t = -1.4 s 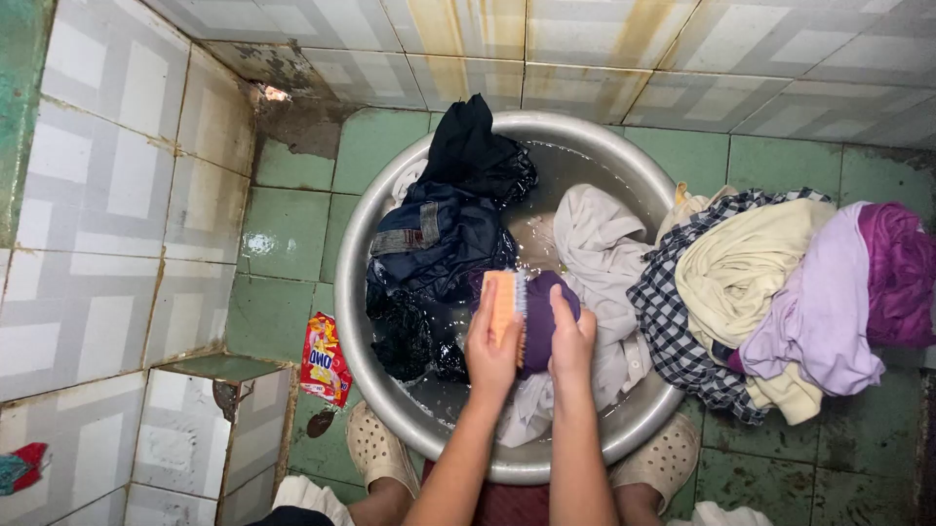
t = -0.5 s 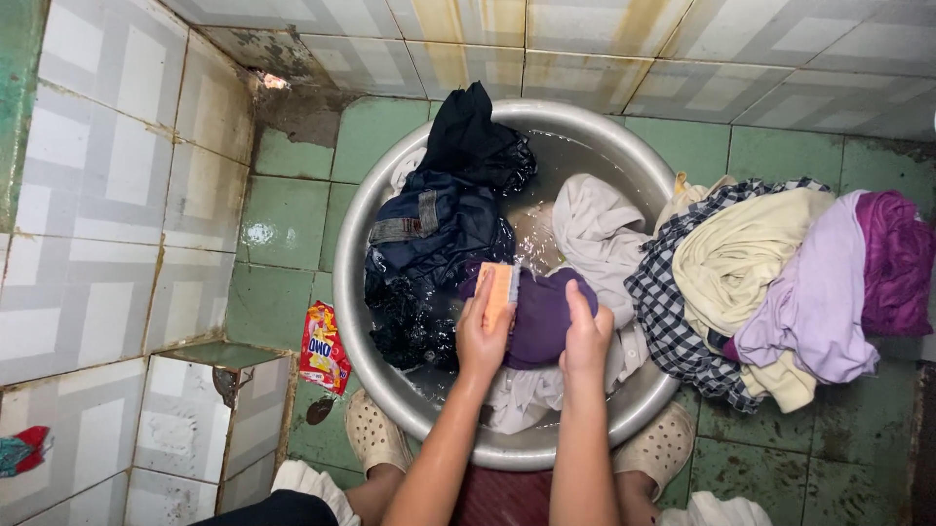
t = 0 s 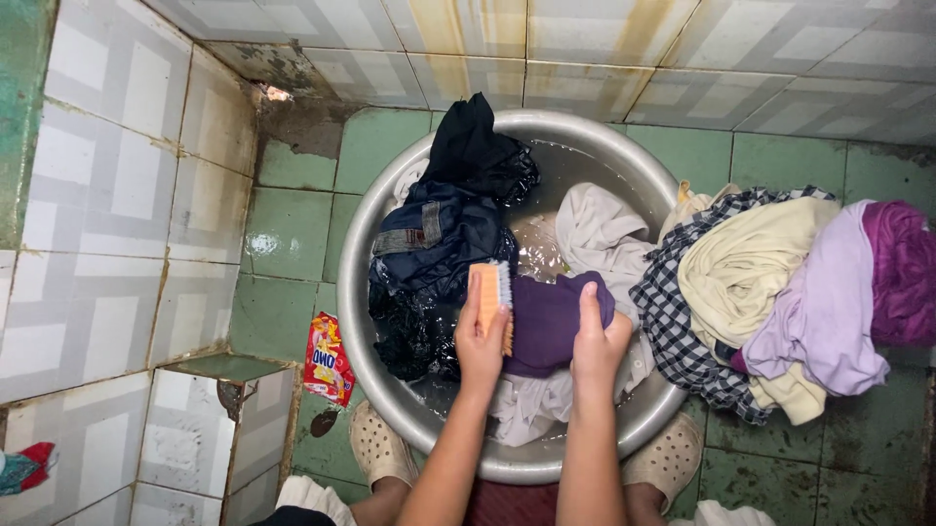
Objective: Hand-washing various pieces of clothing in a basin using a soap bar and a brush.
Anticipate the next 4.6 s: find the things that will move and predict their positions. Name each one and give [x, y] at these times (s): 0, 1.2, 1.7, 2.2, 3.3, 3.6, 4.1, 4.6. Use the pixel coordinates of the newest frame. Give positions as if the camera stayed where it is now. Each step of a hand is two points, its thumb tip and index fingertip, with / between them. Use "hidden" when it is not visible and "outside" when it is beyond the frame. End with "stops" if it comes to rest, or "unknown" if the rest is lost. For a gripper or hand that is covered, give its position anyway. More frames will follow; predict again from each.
orange scrub brush: [491, 300] [542, 322] [542, 320] [545, 312] [547, 306] [500, 298] [516, 307] [520, 304]
dark purple garment: [548, 321] [511, 298] [507, 297] [506, 296] [507, 296] [554, 323] [567, 329] [548, 327]
left hand: [504, 308]/[478, 275] [556, 342]/[534, 302] [558, 340]/[536, 299] [557, 339]/[538, 292] [556, 328]/[538, 283] [513, 311]/[499, 276] [528, 317]/[517, 281] [532, 318]/[519, 280]
right hand: [591, 287]/[574, 312] [578, 290]/[556, 304] [589, 288]/[565, 297] [581, 286]/[563, 295] [589, 288]/[570, 292] [599, 294]/[584, 308] [627, 289]/[607, 294] [568, 288]/[553, 303]

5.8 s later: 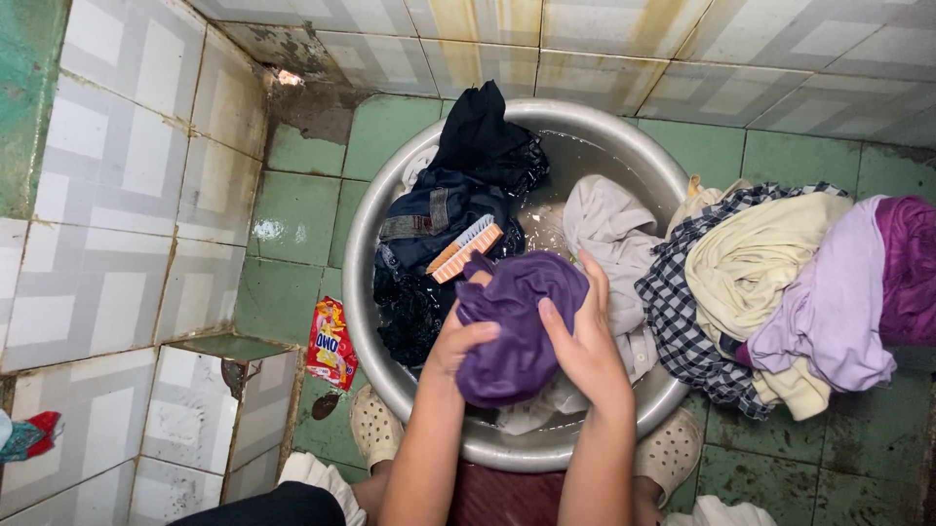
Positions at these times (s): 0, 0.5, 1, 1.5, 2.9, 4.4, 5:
dark purple garment: [519, 324] [532, 310] [548, 304] [726, 359] [817, 303] stops
left hand: [492, 328]/[504, 287] [565, 341]/[542, 298] [529, 301]/[531, 303] [608, 368]/[620, 265] [553, 231]/[557, 212] [488, 275]/[475, 277] [494, 242]/[491, 238]
right hand: [544, 300]/[571, 259] [558, 310]/[531, 295] [569, 299]/[565, 288] [838, 404]/[820, 326] unknown

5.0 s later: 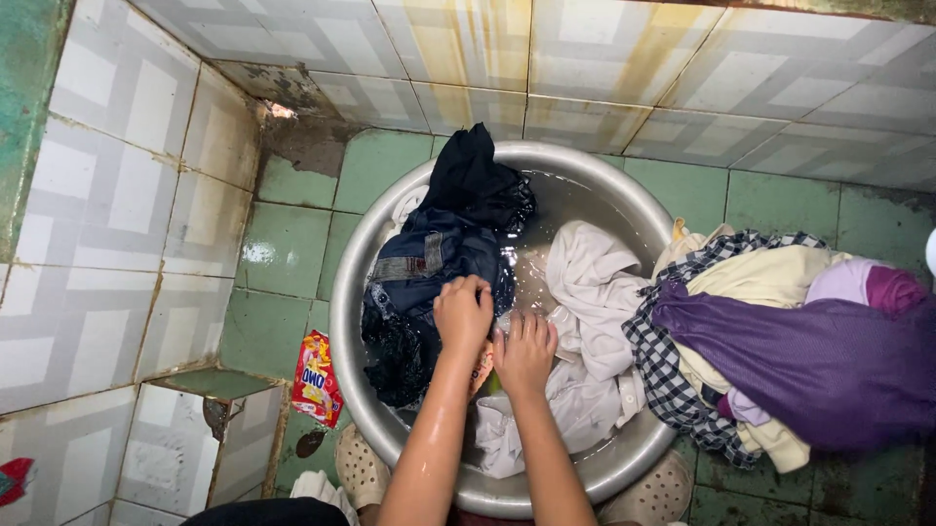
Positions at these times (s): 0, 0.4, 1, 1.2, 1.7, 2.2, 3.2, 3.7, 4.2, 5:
orange scrub brush: [483, 368] [483, 368] [483, 368] [483, 368] [483, 368] [483, 368] [483, 368] [472, 382] [520, 359] [438, 317]
black garment: [468, 172] [468, 172] [483, 224] [473, 250] [471, 374] [523, 409] [534, 332] [521, 306] [494, 292] [520, 317]
left hand: [485, 292]/[482, 287] [499, 248]/[500, 210] [473, 250]/[474, 276] [460, 277]/[463, 306] [381, 450]/[399, 492] [351, 334]/[375, 358] [456, 313]/[454, 302] [472, 409]/[462, 361] [530, 379]/[500, 328] [469, 328]/[448, 297]
right hand: [497, 333]/[515, 314] [501, 308]/[521, 300] [503, 295]/[532, 282] [496, 308]/[540, 264] [506, 348]/[498, 330] [568, 367]/[557, 331] [597, 311]/[599, 319] [568, 317]/[585, 325] [557, 344]/[534, 332] [599, 343]/[580, 354]

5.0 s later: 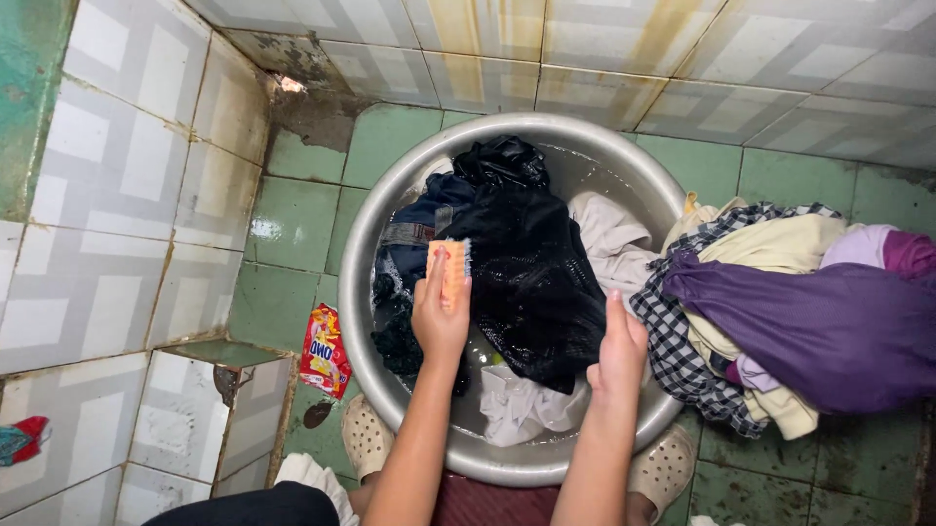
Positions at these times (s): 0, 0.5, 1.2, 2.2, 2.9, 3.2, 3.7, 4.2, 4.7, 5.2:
orange scrub brush: [449, 273] [439, 276] [551, 309] [547, 312] [476, 298] [560, 323] [545, 308] [544, 313] [549, 313] [546, 321]
black garment: [529, 281] [519, 283] [491, 269] [494, 268] [528, 305] [504, 275] [500, 271] [502, 267] [502, 270] [500, 275]
left hand: [480, 287]/[459, 254] [476, 289]/[451, 257] [558, 325]/[540, 286] [549, 325]/[542, 294] [489, 304]/[473, 271] [563, 336]/[556, 299] [546, 322]/[533, 286] [544, 327]/[529, 292] [552, 333]/[541, 293] [549, 335]/[534, 298]
right hand: [609, 307]/[588, 319] [585, 299]/[559, 302] [589, 298]/[570, 311] [593, 292]/[570, 314] [603, 304]/[574, 307] [609, 302]/[584, 304] [580, 293]/[557, 298] [588, 293]/[562, 301] [591, 293]/[565, 302] [590, 298]/[565, 310]

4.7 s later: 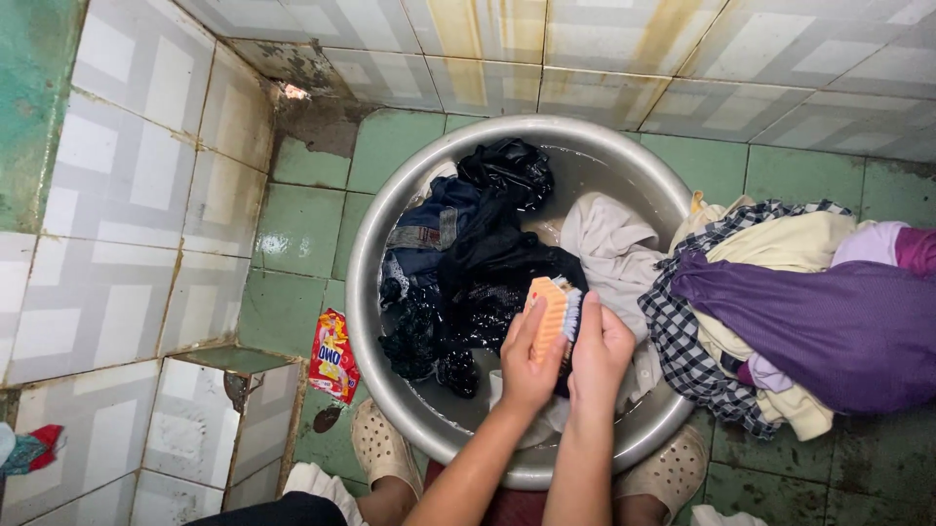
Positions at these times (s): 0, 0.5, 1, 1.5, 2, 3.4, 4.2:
orange scrub brush: [553, 316] [550, 324] [549, 322] [551, 320] [554, 317] [429, 281] [429, 281]
black garment: [505, 273] [503, 278] [502, 275] [507, 272] [504, 270] [531, 313] [521, 364]
left hand: [557, 335]/[544, 295] [553, 337]/[537, 300] [558, 339]/[541, 302] [562, 336]/[546, 297] [549, 330]/[529, 291] [518, 386]/[517, 305] [461, 348]/[455, 317]
right hand: [594, 294]/[568, 303] [593, 299]/[569, 311] [592, 296]/[567, 303] [590, 296]/[566, 299] [592, 295]/[567, 315] [584, 313]/[567, 316] [613, 396]/[645, 343]

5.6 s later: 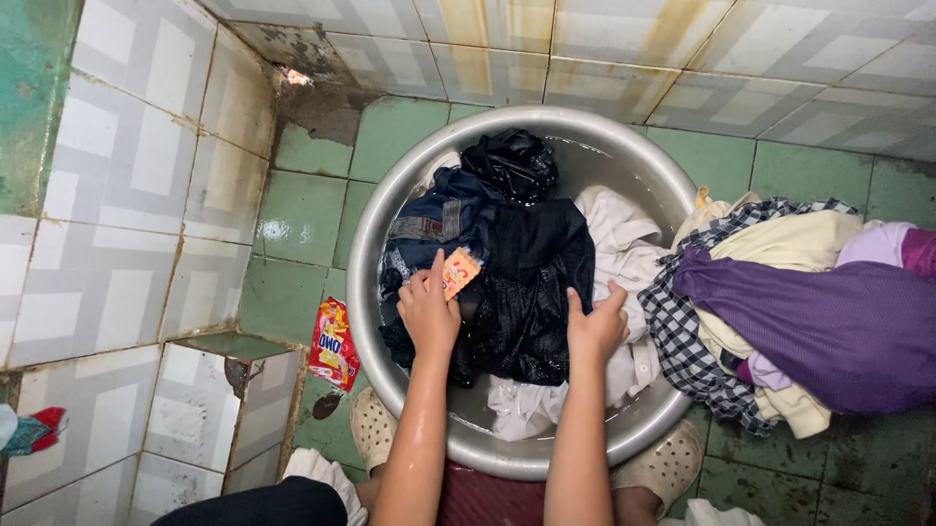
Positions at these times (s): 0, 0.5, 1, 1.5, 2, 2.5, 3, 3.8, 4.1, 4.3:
orange scrub brush: [456, 273] [563, 310] [577, 319] [552, 316] [513, 294] [489, 293] [471, 289] [552, 315] [472, 294] [496, 289]
black garment: [534, 292] [519, 273] [530, 288] [518, 284] [555, 312] [549, 309] [543, 308] [508, 302] [538, 315] [548, 308]
left hand: [460, 305]/[438, 255] [563, 329]/[541, 275] [577, 338]/[557, 293] [553, 330]/[532, 287] [522, 316]/[498, 277] [503, 311]/[476, 274] [491, 296]/[461, 266] [560, 333]/[536, 289] [485, 305]/[466, 272] [508, 306]/[477, 269]
right hand: [565, 294]/[613, 282] [602, 284]/[579, 277] [619, 286]/[599, 288] [598, 289]/[573, 301] [606, 290]/[578, 295] [600, 285]/[574, 293] [604, 287]/[583, 306] [585, 284]/[563, 294] [604, 289]/[582, 292] [599, 286]/[576, 290]

